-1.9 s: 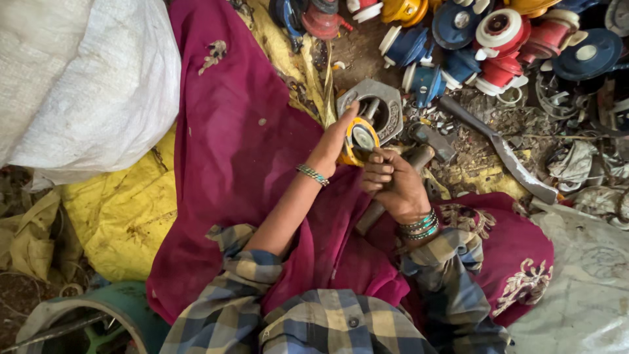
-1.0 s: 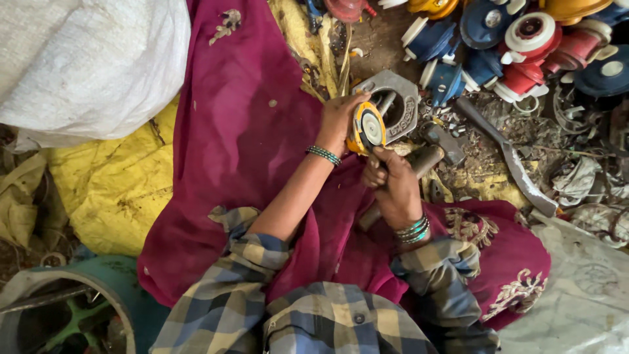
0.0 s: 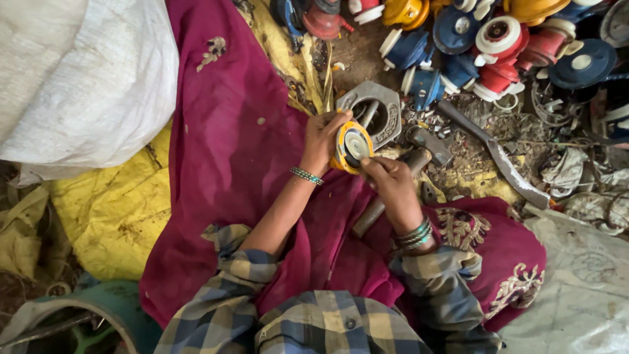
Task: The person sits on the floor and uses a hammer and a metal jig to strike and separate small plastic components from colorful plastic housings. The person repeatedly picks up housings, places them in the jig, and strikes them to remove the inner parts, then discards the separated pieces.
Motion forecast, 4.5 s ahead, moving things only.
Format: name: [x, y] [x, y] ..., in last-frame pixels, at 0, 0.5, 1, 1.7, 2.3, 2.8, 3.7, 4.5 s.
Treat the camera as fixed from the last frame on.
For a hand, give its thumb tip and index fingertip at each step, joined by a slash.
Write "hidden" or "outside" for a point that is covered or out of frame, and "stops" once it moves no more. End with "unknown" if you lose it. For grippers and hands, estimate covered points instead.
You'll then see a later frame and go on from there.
yellow plastic regulator housing with metal disc: [352, 147] [350, 148] [347, 151] [345, 151] [345, 147] [345, 150] [364, 151] [361, 142]
left hand: [347, 114]/[349, 127] [348, 117]/[353, 123] [348, 119]/[353, 125] [345, 121]/[350, 126] [341, 118]/[344, 122] [343, 121]/[347, 126] [349, 118]/[358, 127] [334, 110]/[351, 112]
right hand: [366, 161]/[359, 170] [361, 160]/[361, 160] [356, 178]/[356, 155] [360, 168]/[364, 156] [361, 164]/[354, 157] [348, 164]/[358, 157] [389, 155]/[390, 153] [396, 146]/[396, 139]

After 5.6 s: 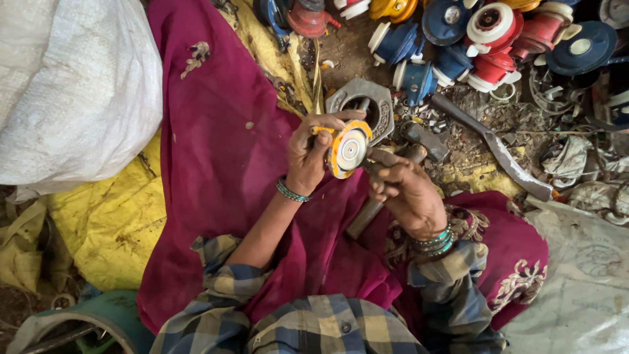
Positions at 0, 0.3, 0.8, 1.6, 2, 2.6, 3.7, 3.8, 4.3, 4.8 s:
yellow plastic regulator housing with metal disc: [349, 148] [358, 149] [370, 151] [360, 148] [367, 149] [358, 154] [354, 154] [349, 149] [373, 151] [379, 148]
left hand: [325, 138]/[339, 128] [322, 126]/[348, 124] [334, 120]/[362, 125] [327, 116]/[351, 127] [329, 112]/[354, 124] [327, 116]/[347, 130] [329, 104]/[346, 121] [318, 105]/[338, 121] [372, 140]/[376, 128] [374, 122]/[375, 126]
right hand: [385, 172]/[367, 154] [393, 152]/[384, 152] [387, 155]/[387, 158] [397, 157]/[393, 158] [386, 158]/[382, 155] [385, 160]/[376, 170] [371, 172]/[361, 157] [373, 167]/[358, 168] [391, 156]/[379, 152] [393, 161]/[381, 152]

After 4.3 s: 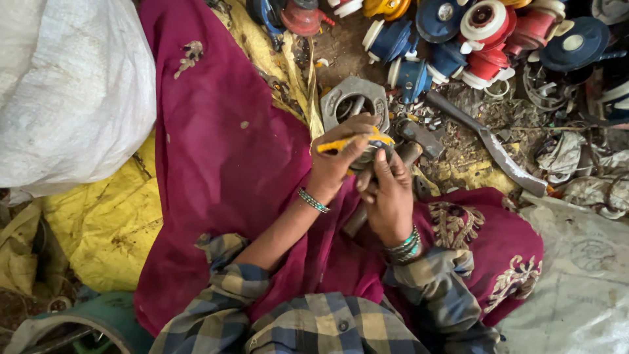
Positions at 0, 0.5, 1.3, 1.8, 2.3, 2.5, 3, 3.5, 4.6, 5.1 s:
yellow plastic regulator housing with metal disc: [366, 148] [371, 146] [361, 149] [386, 126] [386, 119] [374, 124] [350, 125] [365, 148] [406, 130] [415, 129]
left hand: [364, 138]/[368, 125] [367, 119]/[368, 123] [364, 136]/[357, 135] [384, 104]/[379, 106] [383, 93]/[382, 96] [372, 96]/[369, 90] [353, 96]/[347, 87] [372, 114]/[374, 94] [410, 161]/[411, 142] [418, 161]/[419, 145]
right hand: [384, 153]/[372, 150] [386, 159]/[374, 150] [387, 155]/[387, 167] [405, 139]/[393, 144] [403, 130]/[388, 131] [392, 132]/[377, 127] [366, 167]/[360, 133] [414, 127]/[374, 108] [436, 129]/[422, 97] [446, 134]/[432, 96]

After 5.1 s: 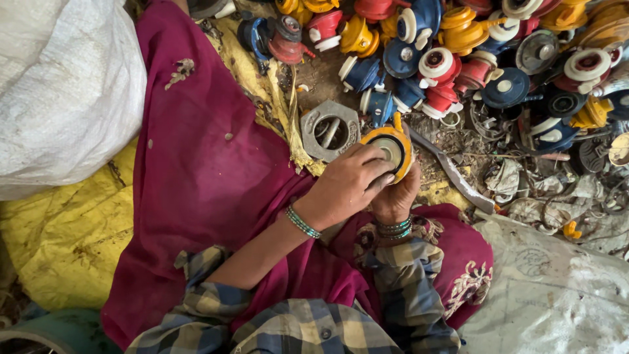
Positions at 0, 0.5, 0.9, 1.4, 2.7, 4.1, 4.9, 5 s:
yellow plastic regulator housing with metal disc: [387, 153] [366, 159] [368, 154] [357, 189] [328, 230] [353, 167] [362, 176] [361, 177]
left hand: [389, 180]/[391, 166] [374, 180]/[378, 169] [376, 180]/[367, 166] [367, 212]/[356, 199] [319, 257]/[306, 247] [349, 188]/[344, 181] [351, 194]/[354, 186] [346, 191]/[346, 185]
right hand: [413, 160]/[402, 128] [395, 165]/[373, 128] [388, 162]/[384, 130] [375, 185]/[354, 163] [342, 262]/[331, 203] [367, 179]/[371, 145] [381, 179]/[370, 154] [383, 178]/[372, 154]

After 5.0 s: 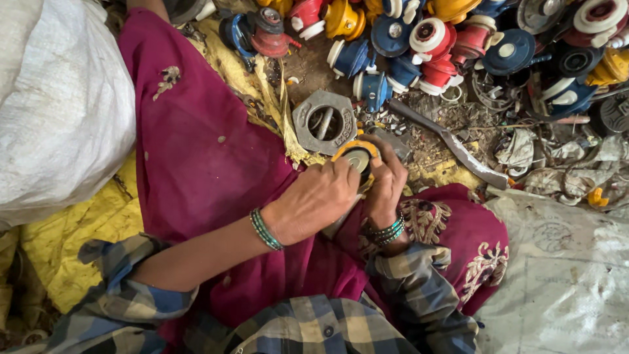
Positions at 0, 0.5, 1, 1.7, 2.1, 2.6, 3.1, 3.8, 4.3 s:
yellow plastic regulator housing with metal disc: [356, 163] [366, 172] [359, 181] [343, 163] [344, 163] [332, 167] [338, 168] [340, 168] [336, 170]
left hand: [343, 179]/[342, 174] [360, 202]/[350, 199] [361, 221]/[352, 220] [341, 157]/[342, 140] [345, 161]/[338, 136] [339, 158]/[337, 142] [344, 165]/[337, 143] [341, 163]/[340, 146] [330, 163]/[333, 149]
right hand: [378, 161]/[366, 139] [393, 176]/[383, 142] [386, 178]/[372, 147] [360, 170]/[361, 140] [353, 168]/[358, 138] [352, 167]/[350, 139] [356, 166]/[355, 143] [351, 163]/[353, 149] [341, 165]/[347, 150]

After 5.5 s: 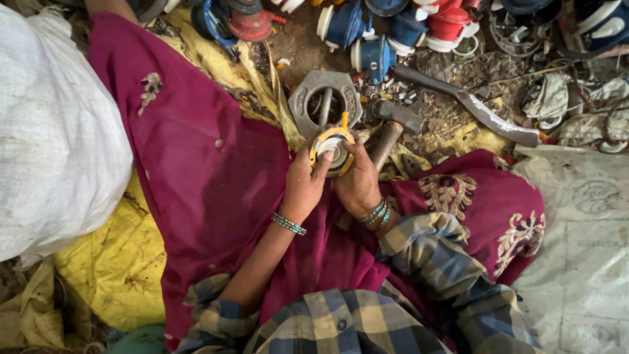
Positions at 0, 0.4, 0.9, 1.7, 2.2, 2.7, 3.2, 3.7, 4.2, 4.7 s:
yellow plastic regulator housing with metal disc: [332, 151] [325, 153] [330, 152] [260, 128] [231, 117] [234, 111] [255, 115] [253, 121] [263, 119] [250, 124]
long rusty metal pincers: hidden hidden hidden hidden hidden [423, 155] [437, 152] [465, 133] [340, 193] [297, 181]
left hand: [331, 150]/[321, 129] [326, 144]/[322, 138] [334, 148]/[323, 135] [240, 123]/[256, 118] [206, 113]/[230, 109] [209, 108]/[233, 104] [235, 114]/[253, 107] [232, 122]/[253, 116] [237, 126]/[255, 111] [226, 125]/[244, 109]
right hand: [349, 143]/[337, 129] [340, 146]/[335, 131] [342, 144]/[335, 132] [353, 131]/[349, 109] [410, 86]/[410, 76] [433, 164]/[438, 169] [432, 157]/[440, 156] [501, 127]/[511, 114] [329, 217]/[327, 199] [304, 198]/[304, 185]

